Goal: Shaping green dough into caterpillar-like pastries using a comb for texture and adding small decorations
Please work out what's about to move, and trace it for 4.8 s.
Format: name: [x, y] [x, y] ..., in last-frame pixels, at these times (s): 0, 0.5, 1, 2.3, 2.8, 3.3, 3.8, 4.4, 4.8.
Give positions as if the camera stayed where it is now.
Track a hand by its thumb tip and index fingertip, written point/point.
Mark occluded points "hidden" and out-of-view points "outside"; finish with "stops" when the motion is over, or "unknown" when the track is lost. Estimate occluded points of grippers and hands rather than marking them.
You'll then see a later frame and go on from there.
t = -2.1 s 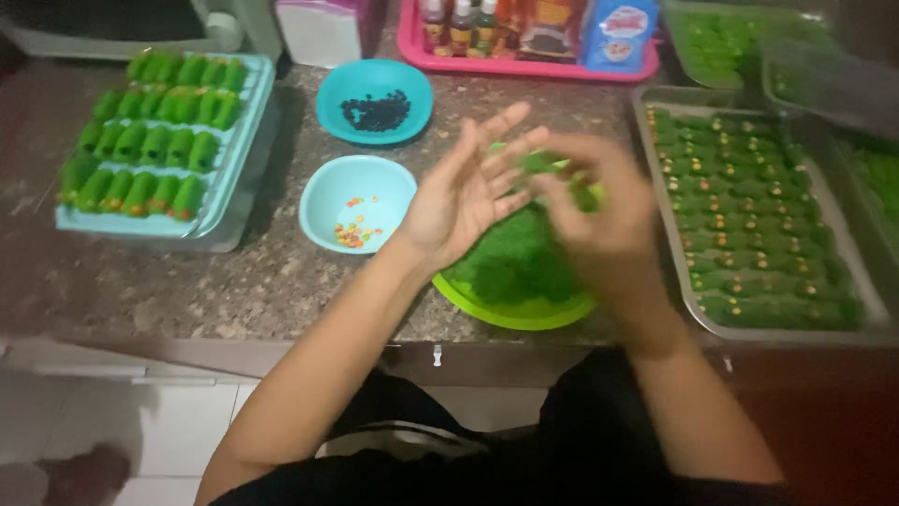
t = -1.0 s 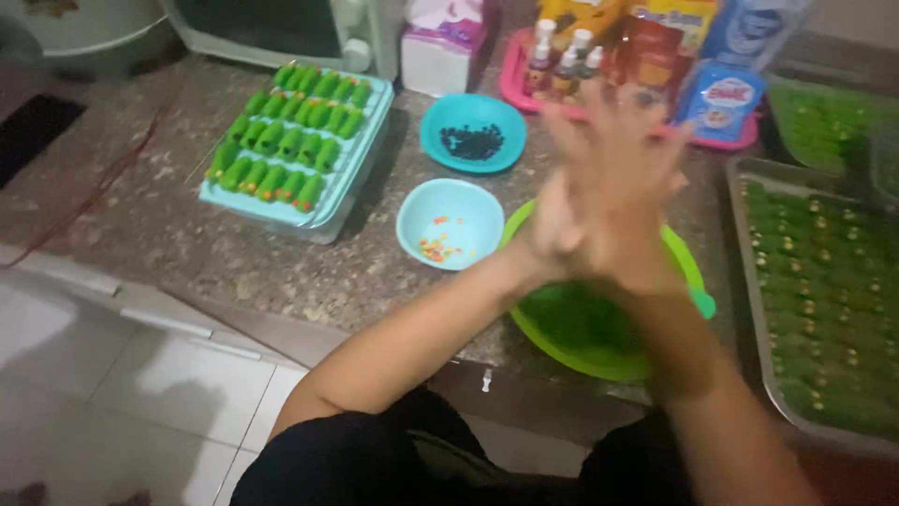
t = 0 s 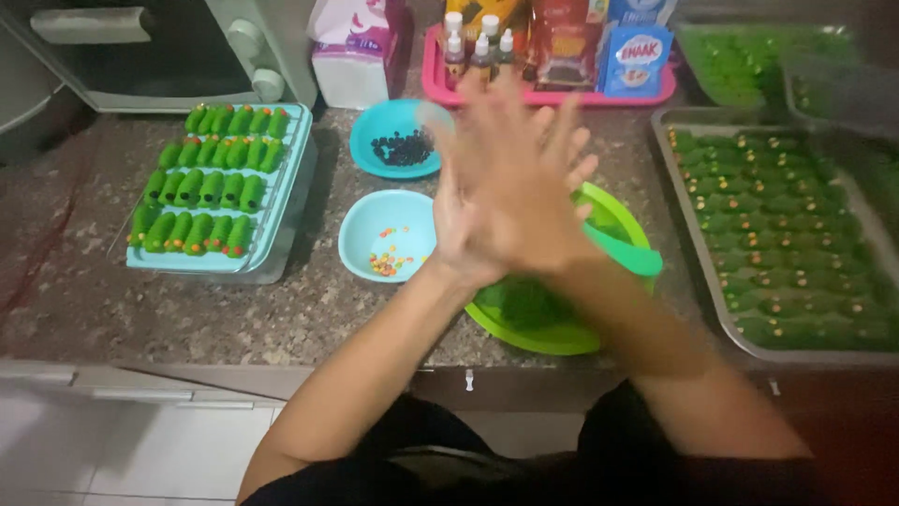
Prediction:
green dough piece: hidden hidden hidden [500, 214] [514, 215] [532, 217] [516, 226] [490, 188] [570, 170]
left hand: [450, 148]/[532, 128] [459, 152]/[540, 126] [445, 141]/[540, 119] [447, 145]/[517, 120] [482, 148]/[547, 117] [467, 160]/[536, 173] [454, 153]/[548, 154] [409, 145]/[498, 112] [414, 141]/[449, 94]
right hand: [463, 259]/[433, 129] [515, 158]/[479, 43] [451, 201]/[456, 77] [592, 197]/[519, 86] [462, 277]/[417, 157] [496, 168]/[509, 46] [527, 141]/[531, 41] [490, 209]/[499, 169] [549, 181]/[564, 168]

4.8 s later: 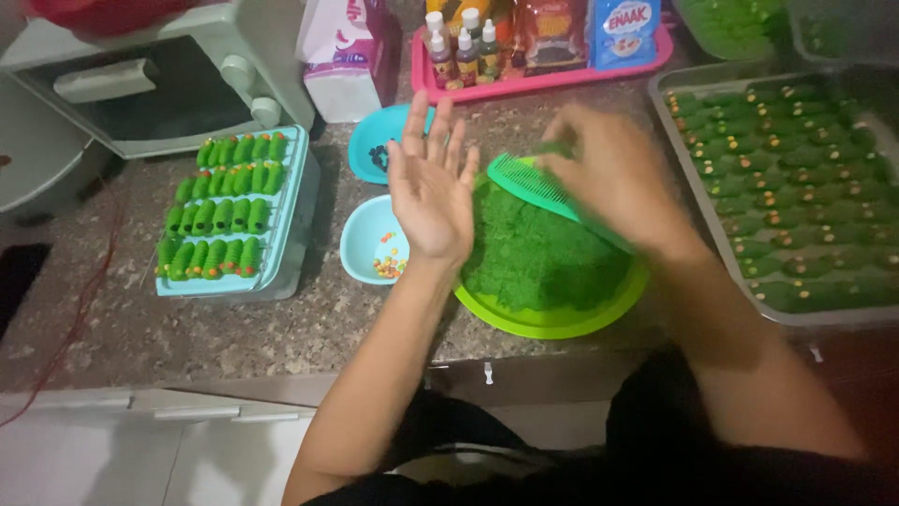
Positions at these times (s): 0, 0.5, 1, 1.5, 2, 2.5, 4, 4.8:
green dough piece: [553, 150] [540, 167] [534, 150] [528, 146] hidden hidden [526, 151] [434, 196]
green plastic comb: [551, 197] [551, 197] [541, 194] [554, 165] [579, 182] [543, 191] [526, 185] [587, 212]
left hand: [389, 145]/[422, 94] [463, 141]/[438, 106] [491, 151]/[501, 142] [486, 160]/[482, 133] [463, 159]/[496, 150] [496, 168]/[492, 142] [481, 159]/[491, 141] [394, 142]/[454, 98]
right hand: [534, 164]/[547, 150] [531, 180]/[536, 162] [521, 168]/[524, 147] [501, 180]/[506, 142] [470, 164]/[476, 72] [506, 96]/[507, 33] [516, 155]/[513, 142] [421, 208]/[419, 181]

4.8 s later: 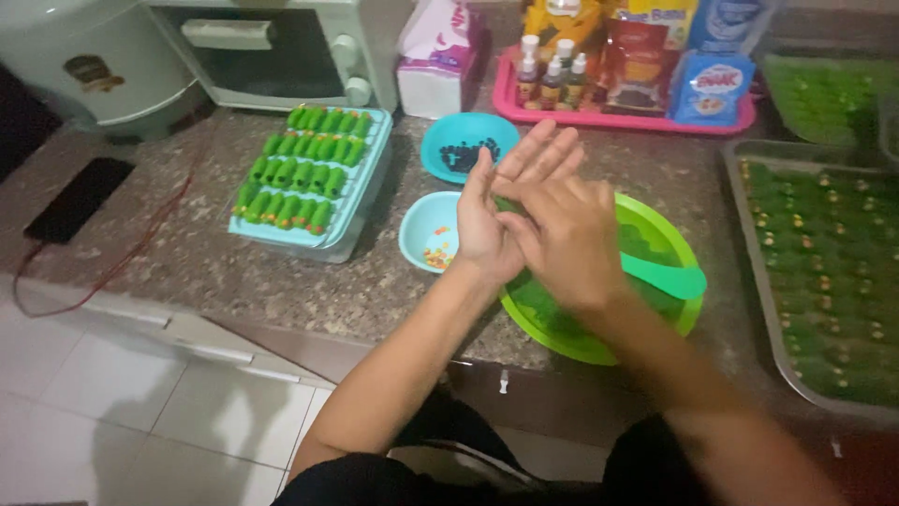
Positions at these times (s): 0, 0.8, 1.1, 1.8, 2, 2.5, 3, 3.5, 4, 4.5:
green dough piece: [508, 207] [404, 229] [406, 209] [391, 188] [374, 184] [371, 188] [388, 194] [406, 208] [380, 192] [378, 195]
left hand: [484, 149]/[547, 122] [386, 157]/[466, 155] [378, 140]/[469, 140] [360, 133]/[438, 105] [369, 142]/[403, 93] [363, 162]/[414, 96] [362, 145]/[444, 115] [397, 148]/[446, 155] [348, 135]/[423, 112] [340, 138]/[421, 112]
right hand: [497, 215]/[501, 190] [399, 237]/[383, 213] [417, 229]/[401, 190] [478, 159]/[485, 141] [472, 212]/[476, 209] [417, 205]/[412, 190] [460, 175]/[455, 166] [419, 194]/[418, 189] [472, 177]/[490, 176] [446, 228]/[446, 216]

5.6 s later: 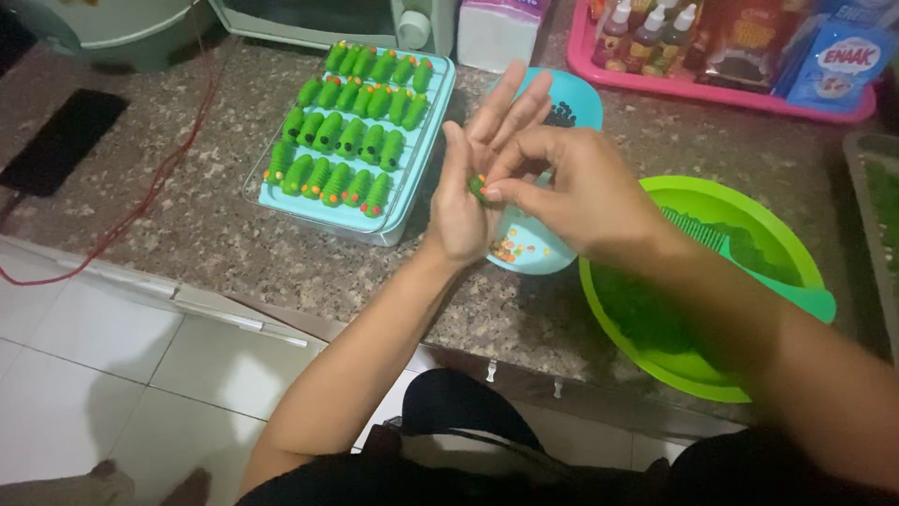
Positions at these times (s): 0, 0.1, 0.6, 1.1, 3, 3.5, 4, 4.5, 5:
green dough piece: [479, 188] [479, 188] [474, 187] [534, 189] hidden hidden hidden hidden hidden
green plastic comb: [737, 261] [737, 261] [737, 261] [737, 261] [737, 261] [737, 261] [737, 261] [737, 261] [721, 269]
left hand: [448, 123]/[520, 70] [452, 124]/[522, 71] [429, 112]/[518, 71] [473, 166]/[496, 82] unknown
right hand: [491, 192]/[493, 194] [485, 195]/[495, 195] [497, 207]/[505, 184] [545, 205]/[543, 187] outside outside outside outside [739, 311]/[750, 280]

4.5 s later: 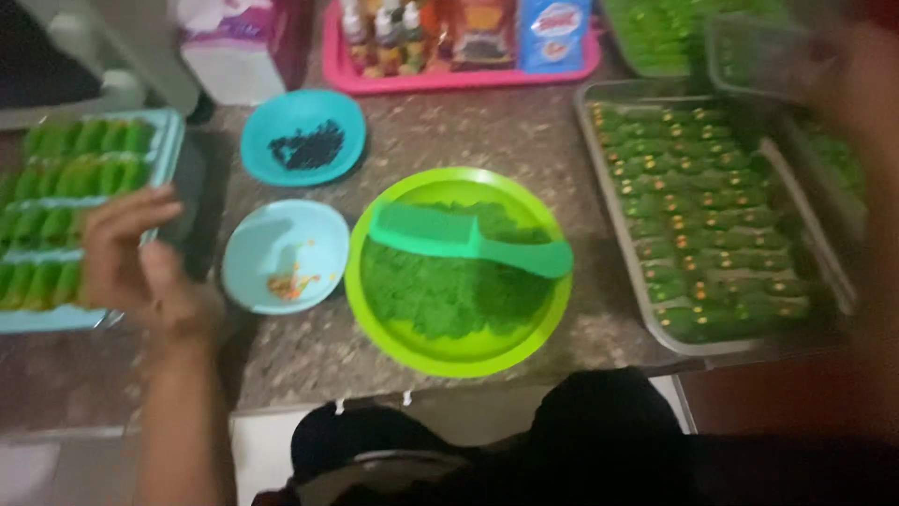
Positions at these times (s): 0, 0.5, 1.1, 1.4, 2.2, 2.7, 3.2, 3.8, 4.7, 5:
green plastic comb: [472, 242] [448, 248] [560, 256] stops
green dough piece: hidden hidden hidden hidden [444, 202] [463, 199] [448, 213] [440, 224] [436, 205] [441, 204]
left hand: [148, 245]/[171, 215] [216, 276]/[225, 235] [398, 214]/[395, 160] [390, 212]/[395, 159] [432, 198]/[465, 189] [467, 189]/[479, 173] [451, 212]/[471, 183] [438, 217]/[462, 217] [431, 196]/[442, 196] [434, 202]/[438, 183]
right hand: [784, 75]/[796, 67] [505, 270]/[498, 241] [504, 264]/[509, 244] [485, 273]/[494, 250] [442, 217]/[430, 187] [457, 213]/[461, 191] [450, 221]/[436, 183] [428, 240]/[417, 205] [430, 226]/[424, 180] [439, 221]/[428, 170]

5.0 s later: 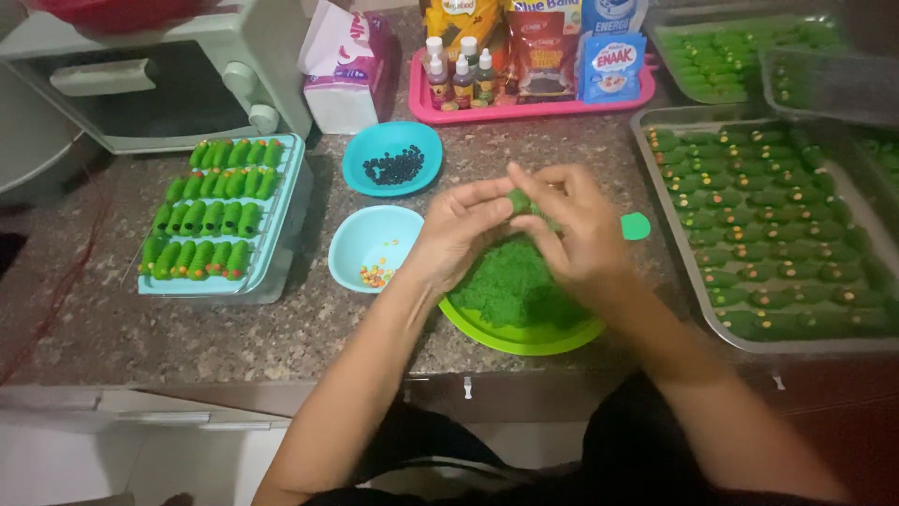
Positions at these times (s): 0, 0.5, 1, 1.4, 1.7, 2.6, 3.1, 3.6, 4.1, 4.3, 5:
green dough piece: [520, 202] [523, 204] [523, 212] [520, 213] [519, 207] [467, 230] hidden hidden hidden hidden [467, 269]
left hand: [511, 202]/[514, 189] [520, 213]/[520, 180] [516, 207]/[521, 192] [518, 209]/[522, 191] [520, 207]/[528, 185] [434, 166]/[510, 157] [409, 326]/[361, 211] [429, 195]/[535, 180] [419, 197]/[479, 160] [416, 239]/[425, 179] [410, 191]/[457, 221]
right hand: [520, 213]/[514, 170] [532, 207]/[530, 193] [525, 211]/[520, 195] [527, 218]/[529, 208] [528, 218]/[527, 211] [469, 255]/[471, 233] [423, 263]/[382, 184] [426, 268]/[430, 128] [438, 216]/[426, 117] [456, 208]/[427, 115] [448, 227]/[422, 139]

